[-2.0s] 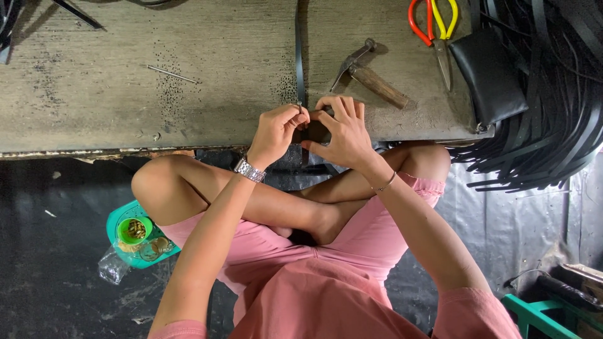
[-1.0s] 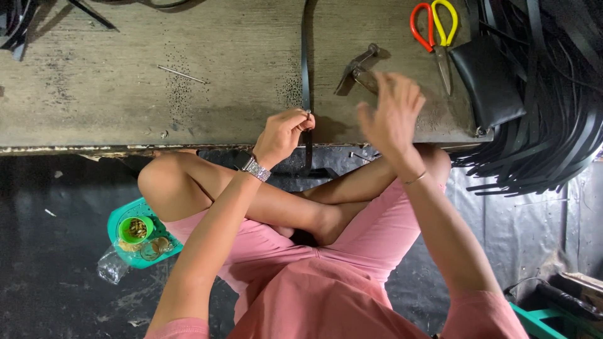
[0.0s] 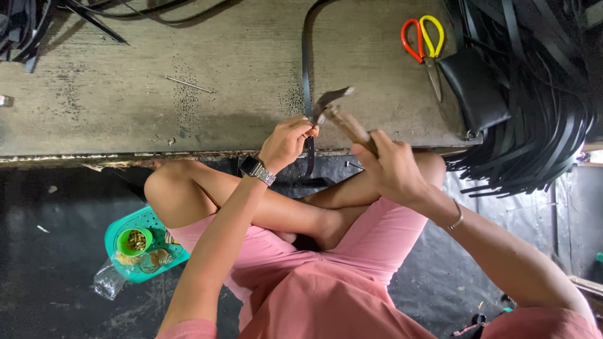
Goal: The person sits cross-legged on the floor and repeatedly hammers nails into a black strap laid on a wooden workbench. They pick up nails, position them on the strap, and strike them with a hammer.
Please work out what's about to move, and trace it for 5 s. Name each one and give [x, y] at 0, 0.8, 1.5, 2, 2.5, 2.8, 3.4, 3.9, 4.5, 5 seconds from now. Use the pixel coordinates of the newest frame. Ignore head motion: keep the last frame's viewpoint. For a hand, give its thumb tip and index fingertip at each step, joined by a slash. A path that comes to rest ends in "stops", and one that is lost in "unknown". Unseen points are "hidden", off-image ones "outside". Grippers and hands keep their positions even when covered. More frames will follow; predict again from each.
wooden-handled hammer: [345, 122] [362, 114] [381, 78] [381, 78] [381, 78] [381, 78] [381, 78] [381, 78] [377, 78] [368, 115]
thin metal nail punch: [314, 126] [312, 122] [309, 120] [274, 90] [292, 102] [293, 106] [294, 107] [301, 111] [306, 114] [311, 115]
left hand: [312, 127]/[312, 135] [307, 129]/[309, 136] [311, 125]/[307, 125] [270, 84]/[278, 96] [296, 103]/[298, 105] [297, 107]/[297, 107] [298, 108]/[299, 109] [304, 114]/[305, 117] [307, 115]/[310, 123] [309, 115]/[311, 125]
right hand: [358, 146]/[376, 149] [361, 149]/[382, 160] [312, 132]/[309, 118] [306, 133]/[306, 119] [303, 135]/[312, 122] [304, 136]/[311, 119] [304, 137]/[315, 122] [305, 137]/[314, 119] [384, 97]/[394, 86] [356, 134]/[370, 134]

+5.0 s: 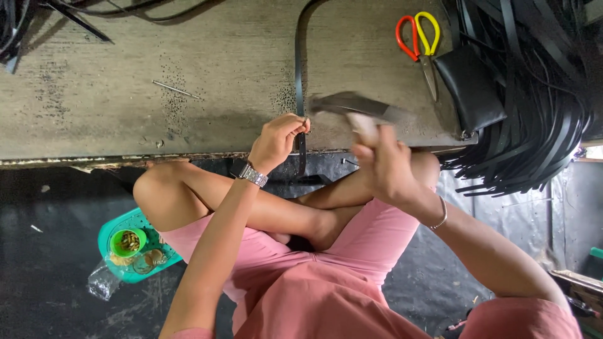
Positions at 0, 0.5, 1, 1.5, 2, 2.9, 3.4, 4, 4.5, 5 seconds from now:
wooden-handled hammer: [363, 125] [333, 123] [330, 128] [327, 129] [341, 113] [384, 90] stops
thin metal nail punch: [305, 121] hidden hidden hidden [305, 121] [305, 122] [297, 111] [311, 85] [289, 111] [291, 112]
left hand: [303, 122]/[305, 131] [306, 127]/[308, 134] [306, 126]/[304, 136] [306, 127]/[301, 137] [308, 127]/[305, 133] [310, 126]/[310, 130] [304, 113]/[305, 118] [320, 84]/[322, 93] [294, 109]/[299, 107] [299, 115]/[300, 115]
right hand: [351, 144]/[365, 143] [339, 146]/[353, 143] [334, 151]/[350, 153] [334, 149]/[356, 155] [349, 145]/[367, 154] [338, 121]/[340, 100] [296, 140]/[310, 117] [300, 141]/[304, 111] [301, 146]/[307, 120] [302, 146]/[310, 123]

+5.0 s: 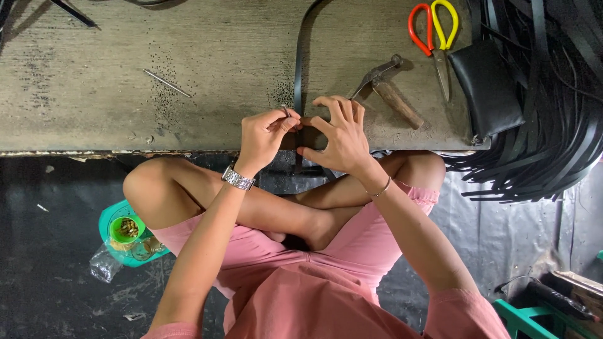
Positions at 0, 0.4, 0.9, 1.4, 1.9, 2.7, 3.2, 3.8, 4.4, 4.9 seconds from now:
wooden-handled hammer: [389, 94] [389, 94] [389, 94] [389, 94] [389, 94] [342, 127] stops
thin metal nail punch: [287, 114] [289, 114] [290, 116] [295, 119] [302, 119] hidden hidden hidden hidden hidden
left hand: [295, 117]/[297, 117] [297, 117]/[298, 119] [300, 119]/[302, 122] [304, 123]/[304, 126] [309, 125]/[307, 130] [314, 128]/[309, 134] stops
right hand: [298, 149]/[308, 125] [298, 150]/[308, 125] [298, 151]/[309, 125] [300, 150]/[306, 121] [380, 108]/[391, 83] [346, 152]/[363, 146] [339, 150]/[356, 143] [348, 150]/[363, 154] [343, 152]/[363, 155] [340, 153]/[363, 157]

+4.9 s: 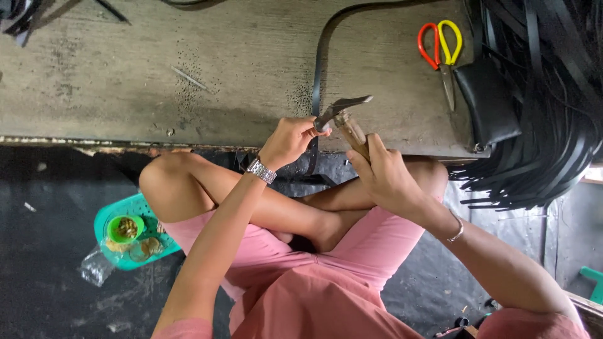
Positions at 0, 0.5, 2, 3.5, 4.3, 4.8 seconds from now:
wooden-handled hammer: [350, 129] [420, 133] [397, 98] stops
thin metal nail punch: hidden [323, 124] [282, 81] [303, 112] [308, 117] [317, 120]
left hand: [327, 131]/[320, 139] [324, 130]/[324, 137] [286, 74]/[290, 80] [308, 111]/[311, 113] [318, 119]/[316, 123] [321, 121]/[322, 130]
right hand: [348, 154]/[369, 158] [442, 160]/[463, 157] [307, 143]/[316, 112] [312, 149]/[324, 126] [312, 150]/[319, 120] [391, 112]/[411, 96]

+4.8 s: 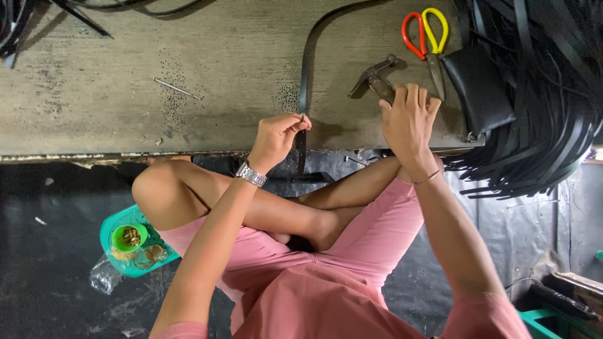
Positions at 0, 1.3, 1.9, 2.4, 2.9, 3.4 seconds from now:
wooden-handled hammer: [383, 89] [331, 123] [340, 128] [333, 128] [389, 103] [342, 124]
right hand: [379, 105]/[398, 87] [335, 145]/[349, 140] [344, 147]/[356, 142] [360, 148]/[371, 136] [363, 136]/[383, 126] [348, 146]/[366, 143]

